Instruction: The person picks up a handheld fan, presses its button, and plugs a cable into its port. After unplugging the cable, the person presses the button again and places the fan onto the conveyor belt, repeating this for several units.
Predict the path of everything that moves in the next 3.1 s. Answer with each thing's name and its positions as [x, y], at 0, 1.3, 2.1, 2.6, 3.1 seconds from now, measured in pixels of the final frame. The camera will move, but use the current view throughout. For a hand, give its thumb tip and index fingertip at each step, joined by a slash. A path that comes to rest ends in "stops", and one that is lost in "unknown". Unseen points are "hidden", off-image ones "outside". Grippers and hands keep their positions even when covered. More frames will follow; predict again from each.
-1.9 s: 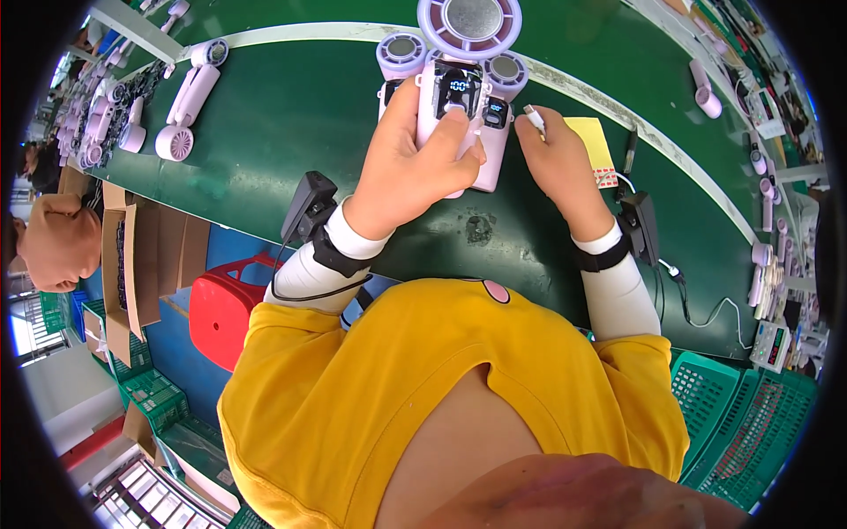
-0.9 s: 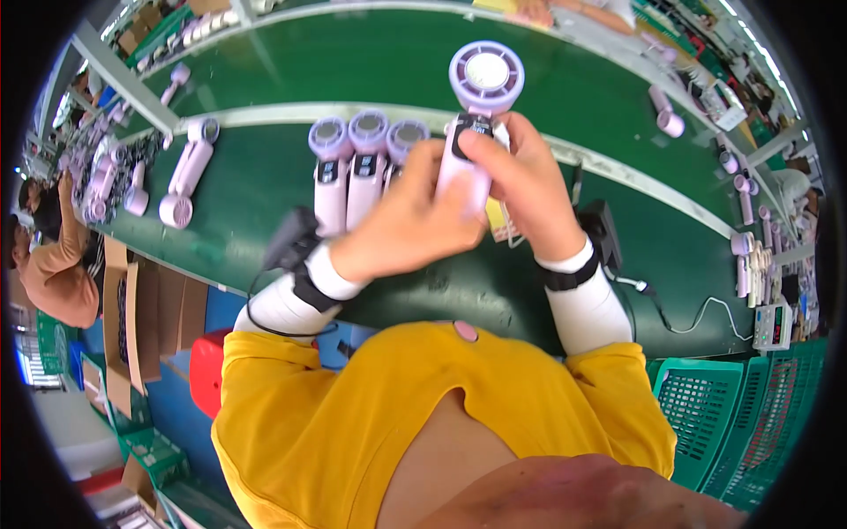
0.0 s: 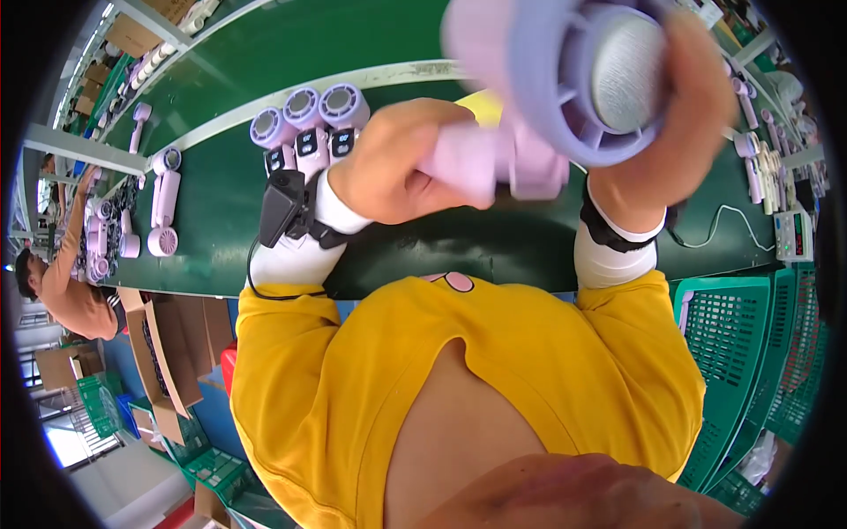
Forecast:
lilac handheld fan: [536, 126] [115, 340] [267, 48] [355, 57] [386, 53]
white charging cable: [580, 168] [597, 118] [491, 105] [545, 170] [525, 176]
left hand: [486, 169]/[458, 87] [241, 503]/[146, 418] [358, 155]/[408, 41] [416, 166]/[467, 31] [466, 140]/[465, 8]
right hand: [694, 10]/outside [673, 12]/outside [537, 102]/[508, 128] [523, 97]/[527, 121] [488, 74]/[498, 99]

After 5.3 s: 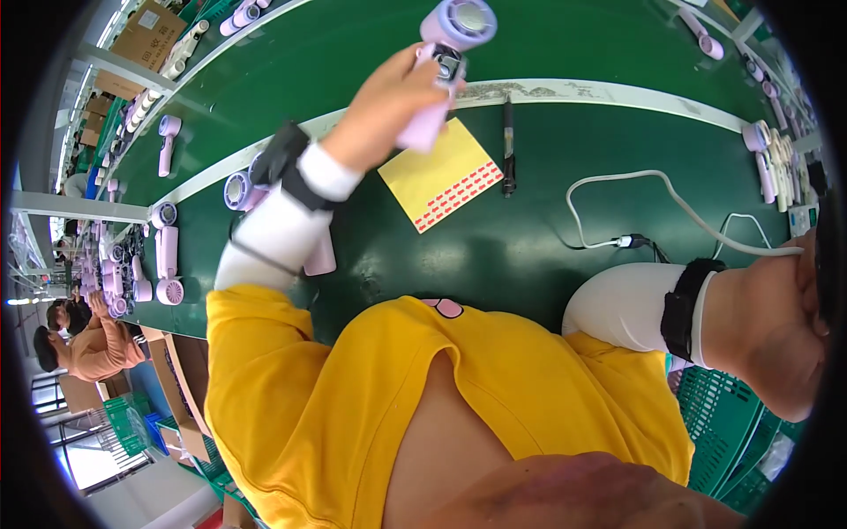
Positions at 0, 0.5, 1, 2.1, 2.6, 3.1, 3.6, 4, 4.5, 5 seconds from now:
lilac handheld fan: [318, 245] [318, 245] [295, 221] [347, 273] [183, 484] [188, 493] [217, 332] [212, 328] [239, 230] [197, 288]
lilac handheld fan: [441, 73] [401, 8] [554, 4] stops
white charging cable: hidden [642, 182] [543, 219] [415, 295] [477, 249] [443, 257] [314, 198] [423, 311] [330, 185] [312, 205]
left hand: [444, 84]/[446, 57] [429, 63]/[417, 63] [320, 233]/[298, 219] [446, 261]/[423, 174] [223, 521]/[160, 490] [199, 499]/[126, 435] [215, 224]/[315, 174] [274, 267]/[313, 143] [311, 214]/[293, 130] [317, 247]/[252, 145]

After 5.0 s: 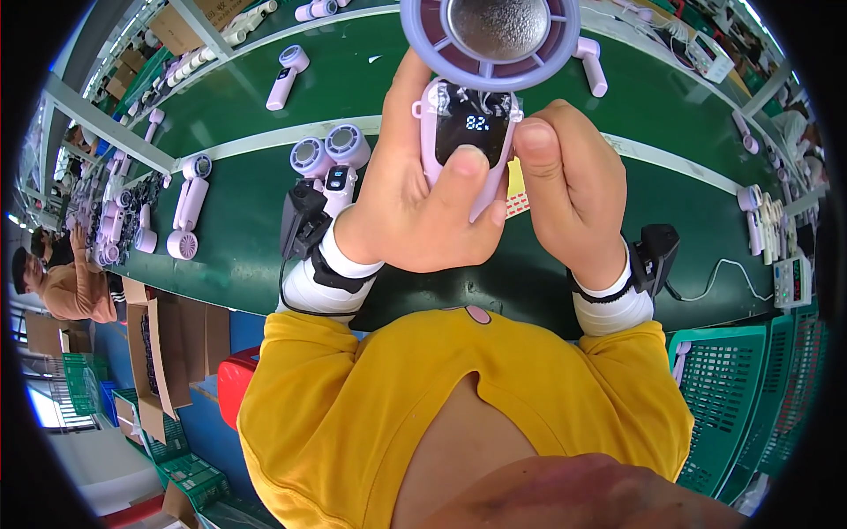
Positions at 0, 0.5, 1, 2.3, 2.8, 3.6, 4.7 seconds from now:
lilac handheld fan: [340, 175] [340, 175] hidden [366, 141] [492, 66] [609, 175] [140, 370]
lilac handheld fan: [474, 126] [234, 448] [458, 46] [517, 63] stops
white charging cable: [516, 132] [612, 195] [672, 198] hidden hidden [578, 243] [621, 184]
left hand: [474, 177]/[463, 80] [235, 464]/[180, 370] [471, 62]/[466, 62] [369, 177]/[355, 189] [530, 172]/[508, 162] [543, 220]/[532, 164] [262, 458]/[142, 296]
right hand: [525, 127]/[526, 155] [722, 165]/[678, 146] unknown

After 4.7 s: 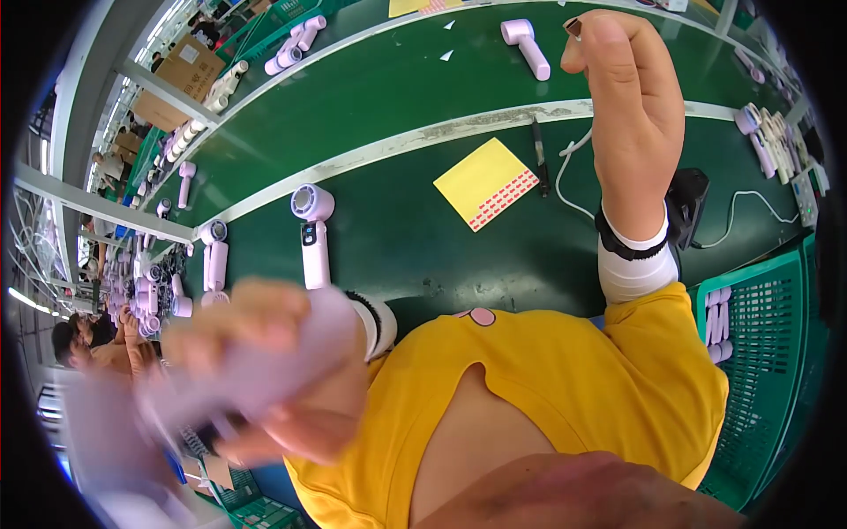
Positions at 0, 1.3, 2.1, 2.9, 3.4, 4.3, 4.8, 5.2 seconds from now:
lilac handheld fan: [312, 235] [312, 235] [312, 235] [312, 235] [312, 235] [312, 233] [477, 181] [529, 197]
lilac handheld fan: [185, 403] [434, 165] [412, 143] [196, 431] [426, 80] [494, 65] stops
white charging cable: [566, 156] [534, 207] [516, 213] [550, 185] [633, 151] [591, 159] [523, 173] [571, 239]
left hand: [264, 445]/[172, 339] [426, 171]/[488, 119] [440, 177]/[447, 93] [196, 406]/[186, 294] [437, 89]/[435, 82] [326, 255]/[314, 259] [482, 249]/[462, 215] [512, 245]/[491, 203]
right hand: [613, 36]/[581, 27] [551, 114]/[540, 147] [497, 128]/[508, 158] [622, 95]/[581, 107] unknown

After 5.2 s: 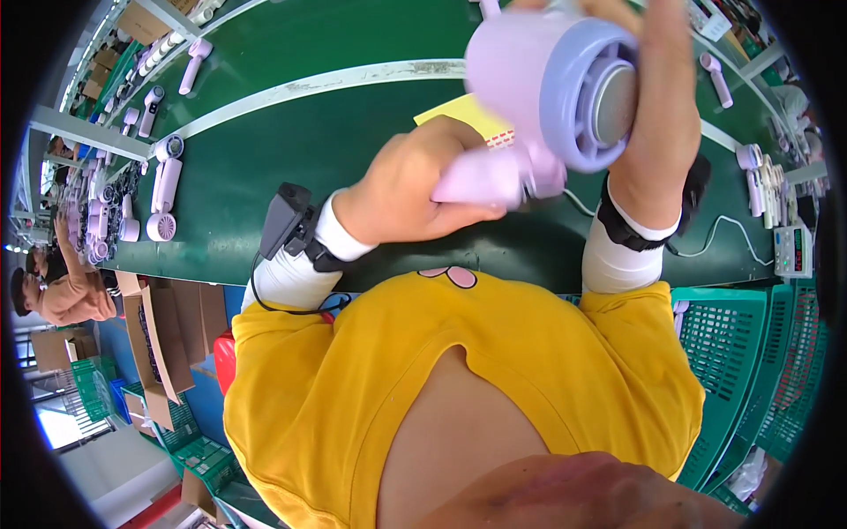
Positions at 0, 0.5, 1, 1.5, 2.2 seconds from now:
lilac handheld fan: [527, 145] [530, 127] [88, 372] [201, 478] [191, 43]
white charging cable: [577, 202] [564, 157] [641, 130] [658, 131] [584, 140]
left hand: [493, 196]/[478, 144] [515, 203]/[515, 115] [151, 342]/[32, 234] [242, 512]/[125, 444] [160, 150]/[241, 26]
right hand: outside/[525, 24] [766, 94]/outside [816, 192]/[734, 46] [785, 115]/[713, 40] [618, 23]/[603, 40]

